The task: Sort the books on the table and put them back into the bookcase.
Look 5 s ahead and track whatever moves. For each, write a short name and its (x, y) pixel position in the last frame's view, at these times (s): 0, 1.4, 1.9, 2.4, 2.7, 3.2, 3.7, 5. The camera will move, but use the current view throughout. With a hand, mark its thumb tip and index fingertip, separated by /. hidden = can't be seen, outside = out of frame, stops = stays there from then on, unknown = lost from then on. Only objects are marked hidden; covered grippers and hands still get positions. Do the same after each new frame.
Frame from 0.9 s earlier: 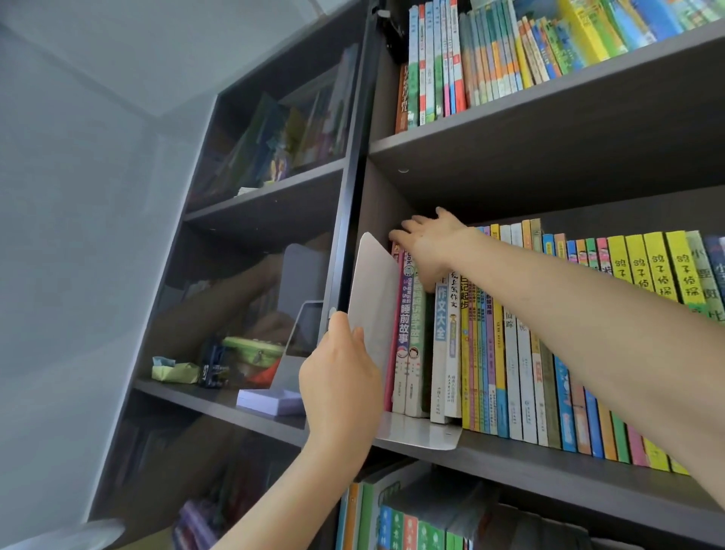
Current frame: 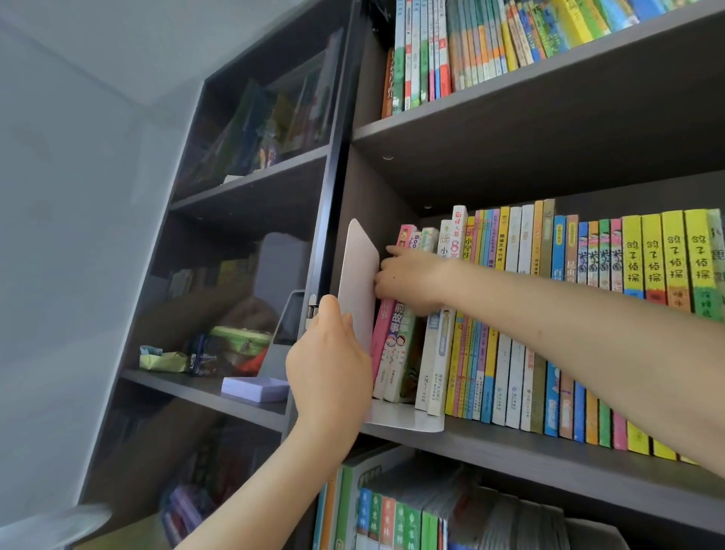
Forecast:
white metal bookend: (359, 312) (376, 318) (378, 314) (368, 321) (368, 320) hidden hidden hidden
bunch of pink, purple and green storybooks: (398, 320) (398, 310) (400, 307) (391, 307) stops
left hand: (344, 307)/(341, 322) (414, 379)/(380, 361) (404, 368)/(383, 339) (399, 368)/(381, 345) (410, 369)/(393, 341) outside outside outside
right hand: (408, 306)/(380, 296) (423, 328)/(423, 316) (427, 320)/(417, 314) (438, 354)/(417, 311) (468, 356)/(427, 325) outside unknown

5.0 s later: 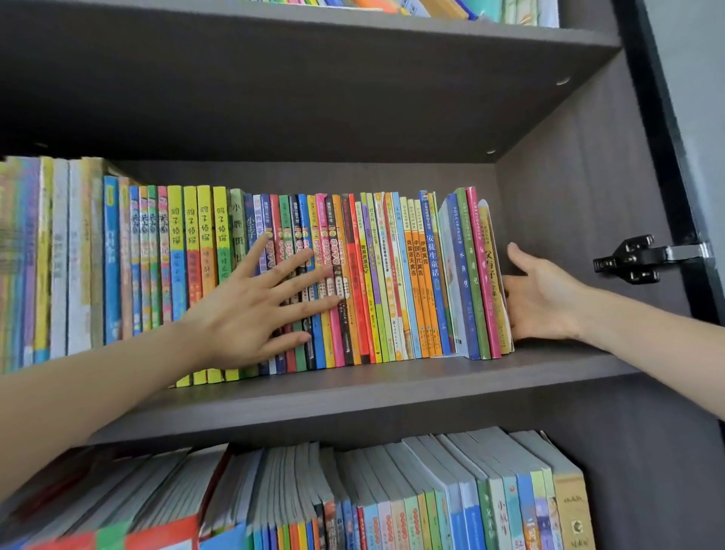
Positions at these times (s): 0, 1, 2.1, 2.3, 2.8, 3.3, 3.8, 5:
white metal bookend: (500, 278) (535, 254) (535, 254) (535, 254) (535, 254) (535, 254) hidden hidden
black-framed glass bookcase door: (700, 147) (700, 147) (700, 147) (700, 147) (700, 147) (700, 147) outside outside
left hand: (310, 329)/(331, 293) (212, 361)/(246, 301) unknown
right hand: (498, 246)/(462, 284) (453, 199)/(439, 233) unknown

